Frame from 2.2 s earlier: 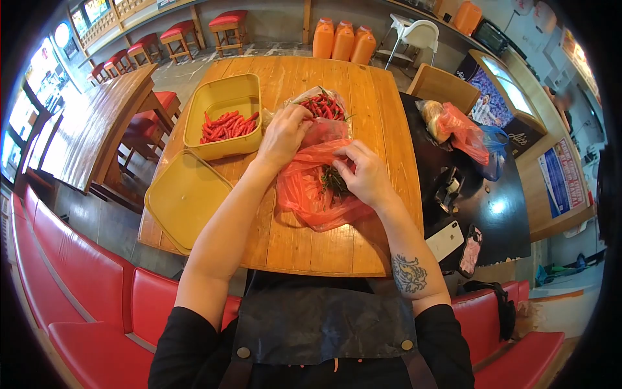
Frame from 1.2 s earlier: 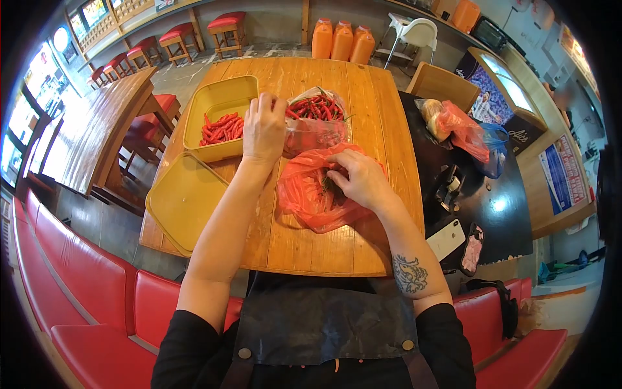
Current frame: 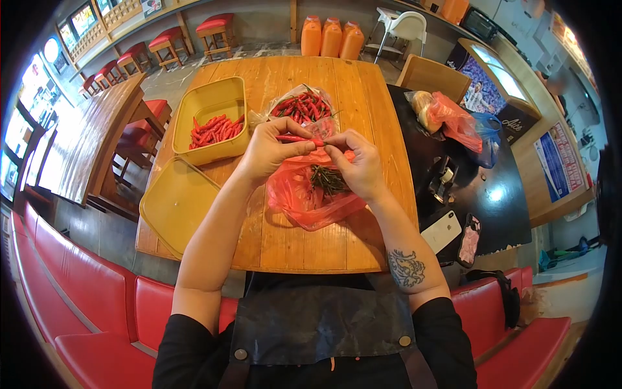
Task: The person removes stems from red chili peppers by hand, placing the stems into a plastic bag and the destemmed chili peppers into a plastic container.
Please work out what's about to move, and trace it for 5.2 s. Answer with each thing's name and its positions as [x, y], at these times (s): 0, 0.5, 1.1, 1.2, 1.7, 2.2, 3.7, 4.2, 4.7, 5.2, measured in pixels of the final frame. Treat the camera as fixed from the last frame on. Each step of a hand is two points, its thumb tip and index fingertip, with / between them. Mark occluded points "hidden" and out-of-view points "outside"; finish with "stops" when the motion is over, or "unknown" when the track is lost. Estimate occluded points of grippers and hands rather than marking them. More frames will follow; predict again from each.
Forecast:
red chili pepper: [299, 140] [303, 148] [311, 152] [312, 155] [311, 152] [313, 152] [312, 155] [314, 157] [243, 110] [229, 107]
left hand: [310, 146]/[307, 136] [311, 152]/[311, 145] [314, 158]/[315, 149] [314, 160]/[316, 150] [313, 159]/[314, 150] [319, 156]/[315, 148] [315, 163]/[317, 155] [314, 161]/[317, 155] [255, 112]/[257, 102] [283, 125]/[284, 113]
right hand: [327, 149]/[328, 144] [329, 155]/[329, 152] [331, 153]/[330, 149] [329, 155]/[330, 152] [324, 156]/[328, 153] [324, 156]/[333, 155] [324, 162]/[325, 164] [325, 160]/[323, 160] [329, 154]/[329, 155] [321, 170]/[321, 169]

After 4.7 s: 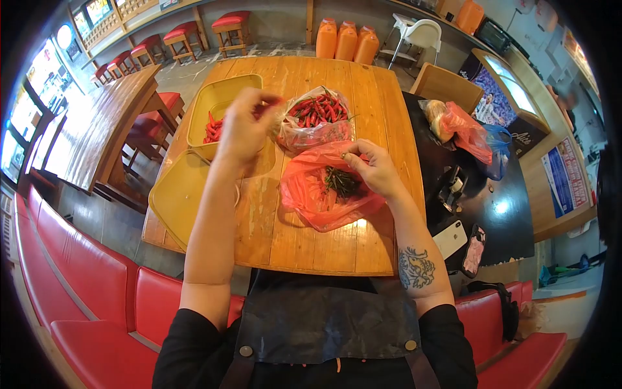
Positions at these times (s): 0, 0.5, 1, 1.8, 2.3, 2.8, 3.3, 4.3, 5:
red chili pepper: [262, 107] [248, 104] [235, 101] stops
red chili pepper: hidden hidden hidden hidden hidden hidden [298, 115] [330, 151] [335, 147]
left hand: [274, 110]/[277, 100] [302, 125]/[303, 113] [309, 145]/[311, 140] [305, 144]/[299, 133] [303, 141]/[302, 132] [307, 138]/[306, 132] [309, 116]/[309, 111] [335, 156]/[329, 148] [337, 151]/[330, 151]
right hand: [345, 157]/[345, 158] [336, 172]/[337, 171] [336, 174]/[338, 170] [334, 177]/[336, 173] [333, 176]/[335, 173] [346, 154]/[347, 151] [346, 152]/[347, 143] [347, 154]/[350, 153] [350, 146]/[353, 150]

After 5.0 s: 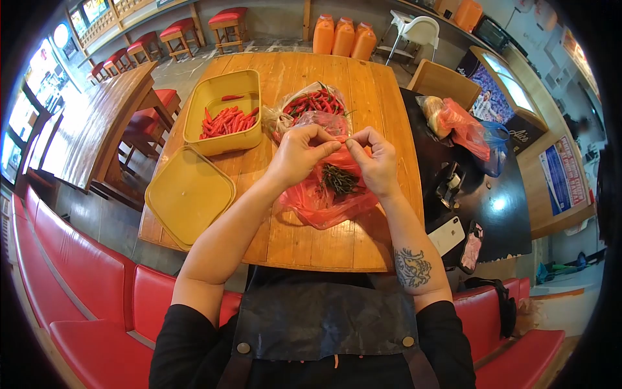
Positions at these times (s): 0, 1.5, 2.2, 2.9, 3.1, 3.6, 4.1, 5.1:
red chili pepper: hidden hidden [345, 132] [333, 142] [332, 145] [333, 150] [332, 156] [328, 152]
left hand: [335, 146]/[327, 147] [304, 130]/[302, 120] [334, 135]/[335, 128] [332, 146]/[331, 137] [329, 149]/[329, 139] [334, 155]/[330, 146] [332, 159]/[328, 152] [330, 157]/[327, 150]
right hand: [348, 142]/[351, 145] [335, 166]/[329, 158] [338, 149]/[339, 138] [347, 146]/[346, 142] [345, 148]/[344, 142] [344, 152]/[345, 148] [340, 158]/[341, 155] [340, 158]/[343, 154]

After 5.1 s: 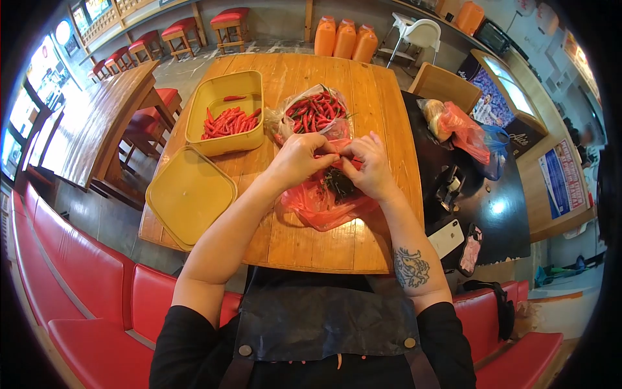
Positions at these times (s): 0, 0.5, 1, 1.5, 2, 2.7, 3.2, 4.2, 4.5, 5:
red chili pepper: hidden hidden hidden hidden hidden hidden hidden [312, 125] [324, 136] [328, 149]
left hand: [332, 159]/[329, 152] [328, 165]/[326, 158] [332, 162]/[331, 152] [329, 164]/[330, 155] [330, 164]/[334, 158] [241, 104]/[242, 94] [318, 132]/[322, 120] [309, 123]/[307, 116] [331, 144]/[324, 134] [327, 154]/[327, 146]
right hand: [342, 160]/[345, 156] [340, 166]/[342, 161] [341, 159]/[346, 156] [341, 164]/[346, 161] [343, 163]/[343, 162] [339, 168]/[339, 165] [342, 164]/[337, 159] [344, 152]/[346, 132] [335, 158]/[336, 137] [342, 155]/[343, 150]

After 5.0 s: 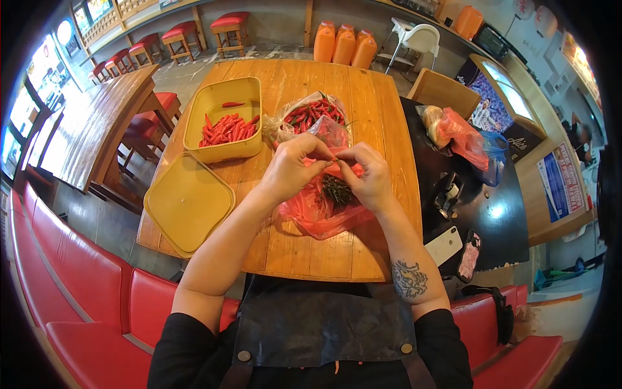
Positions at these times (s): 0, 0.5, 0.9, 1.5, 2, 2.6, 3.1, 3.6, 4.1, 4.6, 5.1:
red chili pepper: hidden hidden hidden hidden hidden hidden [303, 133] [292, 111] [331, 149] [334, 157] [334, 162]
left hand: [325, 163]/[326, 155] [329, 167]/[329, 157] [333, 169]/[333, 161] [329, 163]/[330, 155] [242, 121]/[244, 116] [311, 147]/[304, 135] [306, 139]/[305, 131] [296, 114]/[299, 108] [332, 149]/[330, 146] [333, 161]/[332, 154] [333, 165]/[335, 161]
right hand: [340, 164]/[342, 159] [339, 165]/[341, 161] [342, 165]/[343, 164] [348, 163]/[346, 162] [332, 176]/[331, 174] [329, 178]/[331, 175] [328, 178]/[331, 174] [330, 176]/[331, 171] [343, 157]/[345, 151] [345, 160]/[346, 157] [344, 164]/[342, 164]

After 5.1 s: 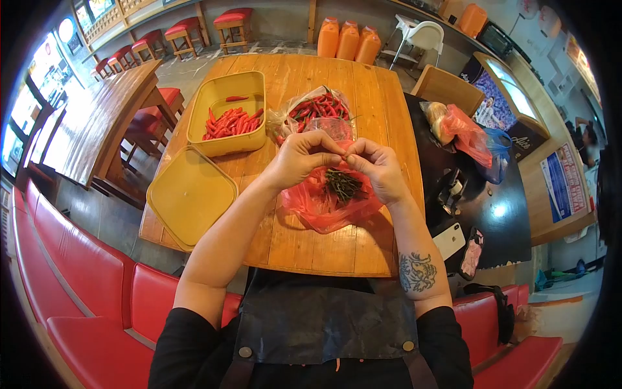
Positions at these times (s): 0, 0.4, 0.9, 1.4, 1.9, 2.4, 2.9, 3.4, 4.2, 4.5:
red chili pepper: [338, 156] [238, 104] hidden hidden hidden hidden hidden hidden hidden hidden
red chili pepper: hidden hidden hidden hidden [294, 112] [339, 143] [336, 145] [339, 150] [263, 105] [231, 105]
left hand: [337, 158]/[339, 154] [239, 105]/[244, 100] [282, 110]/[283, 106] [301, 131]/[298, 127] [304, 115]/[300, 104] [339, 148]/[341, 137] [340, 148]/[338, 144] [343, 153]/[339, 146] [272, 106]/[273, 98] [235, 106]/[237, 100]
right hand: [348, 158]/[346, 157] [339, 170]/[339, 167] [335, 174]/[336, 170] [333, 173]/[337, 168] [336, 167]/[341, 162] [343, 154]/[347, 149] [345, 151]/[345, 147] [350, 150]/[350, 150] [342, 159]/[340, 156] [342, 167]/[342, 163]

